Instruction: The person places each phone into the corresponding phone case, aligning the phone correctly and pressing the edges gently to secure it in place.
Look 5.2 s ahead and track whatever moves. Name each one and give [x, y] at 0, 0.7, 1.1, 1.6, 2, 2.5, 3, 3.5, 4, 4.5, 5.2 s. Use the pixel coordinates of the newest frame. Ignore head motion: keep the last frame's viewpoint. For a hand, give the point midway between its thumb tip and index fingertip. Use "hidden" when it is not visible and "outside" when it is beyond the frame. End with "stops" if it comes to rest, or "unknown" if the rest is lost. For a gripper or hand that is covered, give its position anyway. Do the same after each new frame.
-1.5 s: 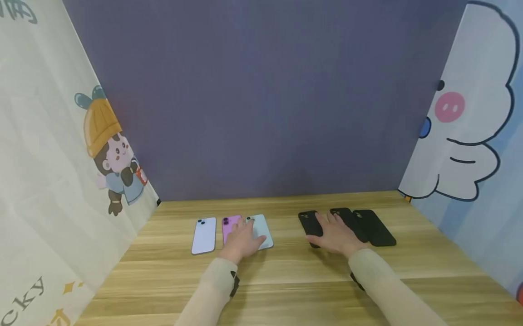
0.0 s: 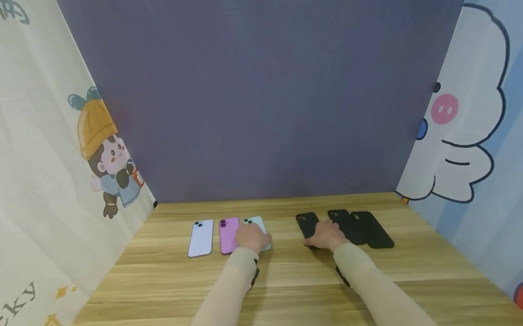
light blue phone: [257, 234] [261, 234] [262, 235] [263, 236] [263, 235] [264, 235] [265, 236] [267, 237] [270, 235] [275, 230] [277, 225]
black phone case: [311, 230] [311, 230] [311, 230] [311, 230] [311, 230] [311, 230] [310, 231] [303, 228] [297, 228] [295, 226] [291, 223]
left hand: [264, 240] [268, 240] [269, 240] [269, 239] [268, 238] [267, 239] [263, 238] [262, 238] [265, 235] [270, 232] [274, 230]
right hand: [313, 240] [313, 240] [313, 240] [313, 241] [313, 241] [313, 242] [313, 244] [308, 244] [303, 244] [299, 238] [295, 237]

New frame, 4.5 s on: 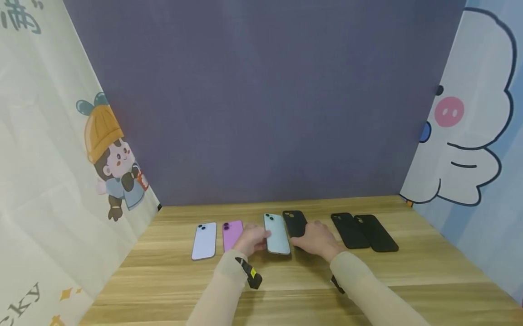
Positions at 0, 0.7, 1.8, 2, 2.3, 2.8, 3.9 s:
black phone case: [297, 229] [293, 226] [287, 224] [285, 225] [284, 225] [285, 227] [285, 230]
left hand: [272, 236] [277, 233] [280, 231] [279, 231] [279, 231] [276, 233] [282, 230]
right hand: [302, 241] [297, 241] [289, 236] [287, 237] [287, 233] [295, 229] [295, 232]

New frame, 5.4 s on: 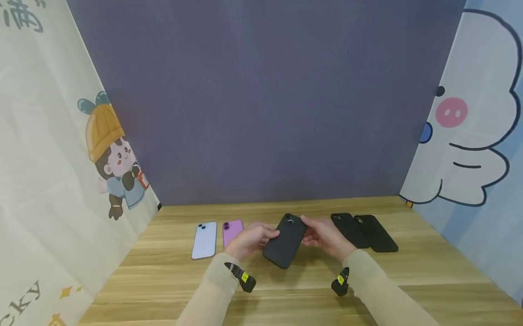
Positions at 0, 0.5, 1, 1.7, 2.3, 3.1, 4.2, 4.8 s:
black phone case: [285, 241] [287, 241] [286, 245] [289, 247] [290, 242] [291, 232] stops
left hand: [284, 237] [285, 236] [285, 239] [288, 239] [288, 233] [277, 226] stops
right hand: [303, 225] [305, 227] [302, 228] [301, 228] [304, 224] [313, 218] stops

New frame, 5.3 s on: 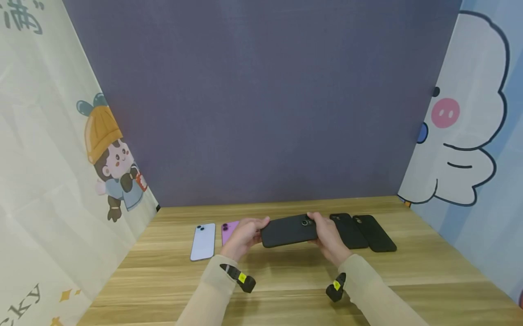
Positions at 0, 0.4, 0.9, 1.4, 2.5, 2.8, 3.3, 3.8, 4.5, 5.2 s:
black phone case: [289, 231] [289, 231] [291, 234] [291, 235] [287, 225] [286, 228] [285, 230] [284, 233] [273, 234] [266, 235]
left hand: [274, 224] [275, 225] [276, 228] [279, 233] [278, 234] [280, 234] [293, 239] [290, 244] [279, 248] [275, 246]
right hand: [312, 216] [313, 218] [311, 220] [309, 219] [300, 228] [298, 231] [296, 232] [295, 238] [320, 234] [344, 226]

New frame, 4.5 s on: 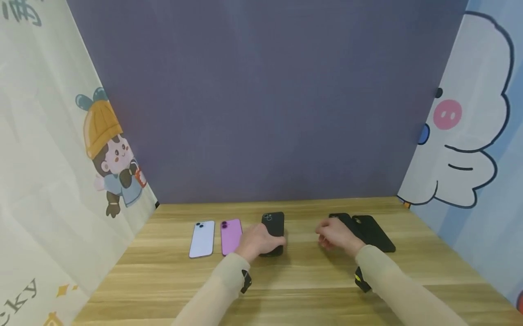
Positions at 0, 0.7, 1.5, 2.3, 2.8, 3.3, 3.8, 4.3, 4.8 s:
black phone case: [272, 233] [265, 233] [263, 235] stops
left hand: [279, 246] [274, 245] [271, 243] [270, 242] [270, 244] [256, 232] [236, 233] [220, 235] [204, 239]
right hand: [319, 233] [344, 226] [348, 235] stops

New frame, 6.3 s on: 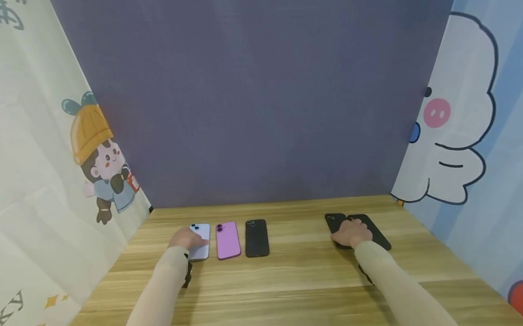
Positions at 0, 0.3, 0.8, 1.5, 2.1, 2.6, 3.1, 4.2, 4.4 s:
pale lavender phone: [199, 242] [197, 241] [199, 238] [204, 238] [215, 233] [228, 233] [236, 230] [254, 232] [256, 232]
black phone case: [342, 230] [342, 230] [341, 231] [336, 232] [325, 232] [315, 231] [307, 230] [285, 231] [280, 232]
left hand: [198, 242] [194, 239] [192, 240] [199, 237] [210, 232] [223, 233] [232, 230] [248, 231] [250, 231]
right hand: [343, 237] [343, 236] [340, 237] [338, 236] [327, 241] [319, 240] [312, 240] [288, 243] [284, 245]

